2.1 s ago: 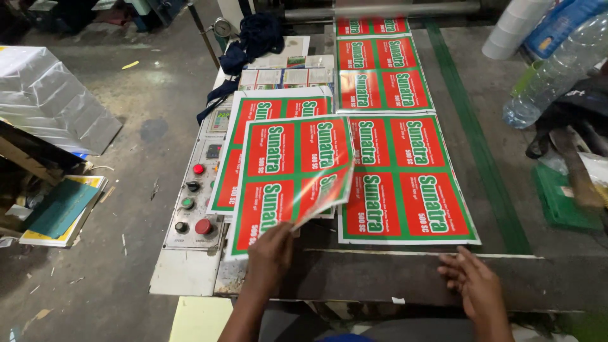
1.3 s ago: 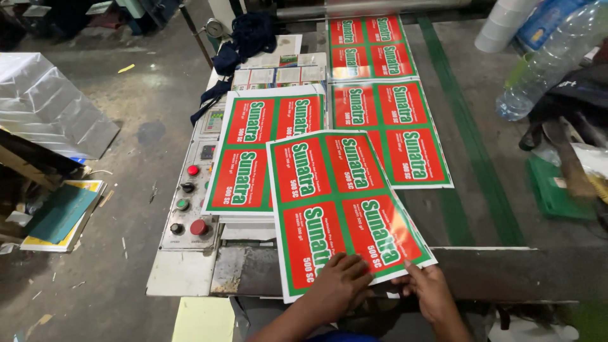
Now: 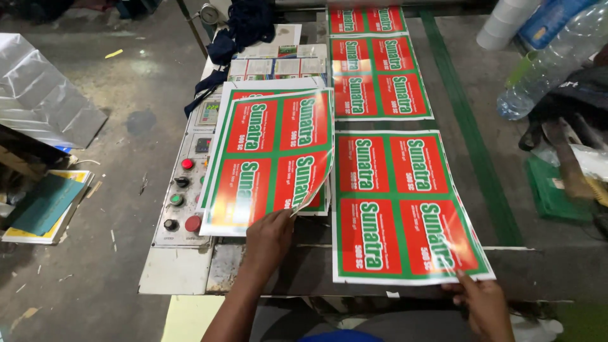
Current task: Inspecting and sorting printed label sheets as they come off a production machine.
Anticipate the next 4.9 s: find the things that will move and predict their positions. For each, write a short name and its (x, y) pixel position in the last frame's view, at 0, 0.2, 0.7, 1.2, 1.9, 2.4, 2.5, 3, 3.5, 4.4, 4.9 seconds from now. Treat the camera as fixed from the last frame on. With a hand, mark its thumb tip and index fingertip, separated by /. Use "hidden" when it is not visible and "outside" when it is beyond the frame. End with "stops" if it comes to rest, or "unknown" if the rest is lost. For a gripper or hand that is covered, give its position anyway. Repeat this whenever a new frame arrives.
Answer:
red and green Sunatra label sheet: (399, 202) (395, 182) (364, 87) stops
red and green Sunatra label sheet: (271, 160) (272, 169) (296, 186) (347, 206) (379, 214) (404, 212) (403, 210) (388, 163) (348, 29) stops
red and green Sunatra label sheet: hidden (251, 143) (251, 143) (251, 143) (251, 143) (254, 150) (251, 150) (244, 178) (260, 238) (363, 191) (407, 201)
left hand: (292, 219)/(292, 211) (295, 223)/(294, 214) (335, 257)/(337, 243) (358, 263)/(355, 249) (307, 225)/(296, 199) (292, 213)/(293, 206) (290, 209)/(290, 205) (285, 215)/(283, 209) (336, 249)/(335, 241) (303, 214)/(300, 204) (276, 210)/(275, 200)
right hand: (461, 272)/(458, 267) (452, 241)/(451, 235) (412, 258)/(408, 247) (411, 261)/(408, 256) (454, 269)/(452, 265) (481, 277)/(482, 271) (481, 274)/(481, 269) (445, 206)/(445, 201) (406, 248)/(401, 237) (439, 257)/(432, 253) (477, 275)/(472, 269)

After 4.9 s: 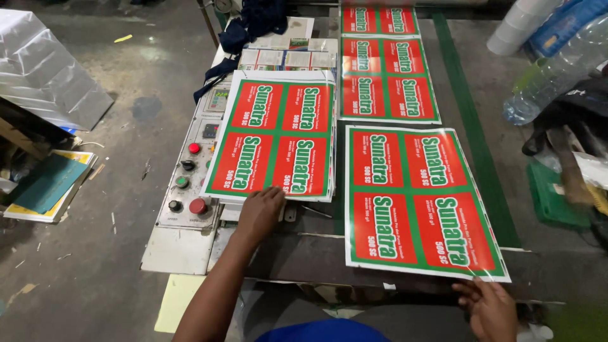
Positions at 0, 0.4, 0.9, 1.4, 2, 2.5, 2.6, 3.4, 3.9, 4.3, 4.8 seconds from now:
red and green Sunatra label sheet: (416, 197) (401, 168) (395, 70) stops
red and green Sunatra label sheet: (275, 136) (274, 142) (296, 186) (351, 201) (411, 201) (401, 195) (401, 189) (398, 150) (393, 28) stops
red and green Sunatra label sheet: hidden hidden (237, 122) (237, 122) (263, 142) (268, 146) (273, 147) (296, 160) (367, 189) (396, 203) (428, 194)
left hand: (281, 203)/(280, 193) (282, 202)/(281, 198) (332, 250)/(336, 236) (328, 233)/(328, 226) (282, 203)/(278, 194) (274, 200)/(272, 201) (274, 203)/(274, 201) (275, 215)/(277, 205) (348, 254)/(353, 234) (323, 236)/(326, 221) (279, 208)/(281, 197)
right hand: (476, 277)/(471, 271) (454, 235)/(448, 233) (402, 254)/(397, 245) (411, 253)/(407, 246) (460, 273)/(459, 264) (446, 269)/(444, 259) (444, 260)/(441, 253) (427, 202)/(422, 200) (362, 249)/(354, 239) (410, 253)/(407, 245) (455, 272)/(451, 265)

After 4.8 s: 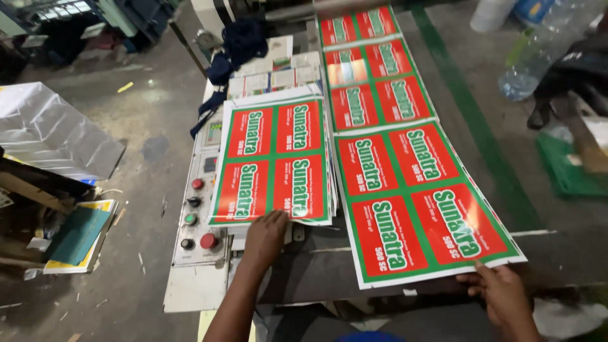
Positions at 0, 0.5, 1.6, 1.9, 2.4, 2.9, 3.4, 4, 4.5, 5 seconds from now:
red and green Sunatra label sheet: (418, 198) (405, 176) (365, 124) stops
red and green Sunatra label sheet: (272, 160) (279, 173) (354, 219) (407, 205) (422, 216) (403, 183) (336, 23) stops
red and green Sunatra label sheet: hidden hidden (261, 160) (261, 160) (270, 173) (278, 192) (314, 207) (375, 212) (422, 214) (405, 201)
red and green Sunatra label sheet: hidden hidden hidden hidden hidden (251, 164) (251, 164) (251, 164) (264, 180) (270, 182)
left hand: (285, 226)/(285, 215) (283, 225)/(280, 219) (340, 254)/(342, 241) (311, 233)/(294, 202) (280, 226)/(282, 218) (291, 241)/(290, 230) (355, 269)/(355, 255) (308, 237)/(306, 226) (292, 239)/(287, 230) (288, 231)/(285, 225)
right hand: (478, 265)/(474, 258) (457, 238)/(453, 234) (423, 257)/(417, 251) (475, 265)/(470, 256) (494, 288)/(490, 281) (457, 239)/(453, 233) (417, 271)/(409, 259) (451, 266)/(449, 258) (500, 280)/(497, 268) (478, 269)/(474, 262)

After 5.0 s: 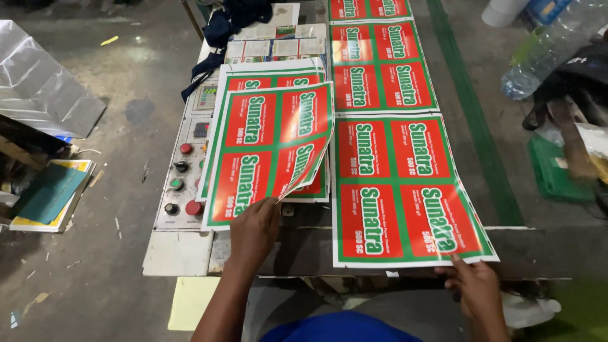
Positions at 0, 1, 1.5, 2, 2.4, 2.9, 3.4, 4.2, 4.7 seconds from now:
red and green Sunatra label sheet: (404, 185) (360, 33) stops
red and green Sunatra label sheet: (271, 152) (277, 164) (336, 144) (338, 138) (309, 163) (371, 167) (393, 144) (386, 57) (386, 57)
red and green Sunatra label sheet: (268, 81) (268, 81) (268, 81) (268, 81) (268, 81) (268, 81) (262, 136) (277, 141) (331, 164)
left hand: (278, 207)/(276, 201) (299, 225)/(299, 213) (325, 227)/(326, 215) (329, 224)/(330, 210) (357, 252)/(361, 234) (305, 204)/(303, 188) (290, 210)/(286, 195) (309, 209)/(309, 196) (330, 220)/(331, 209)
right hand: (455, 256)/(452, 250) (447, 236)/(437, 220) unknown

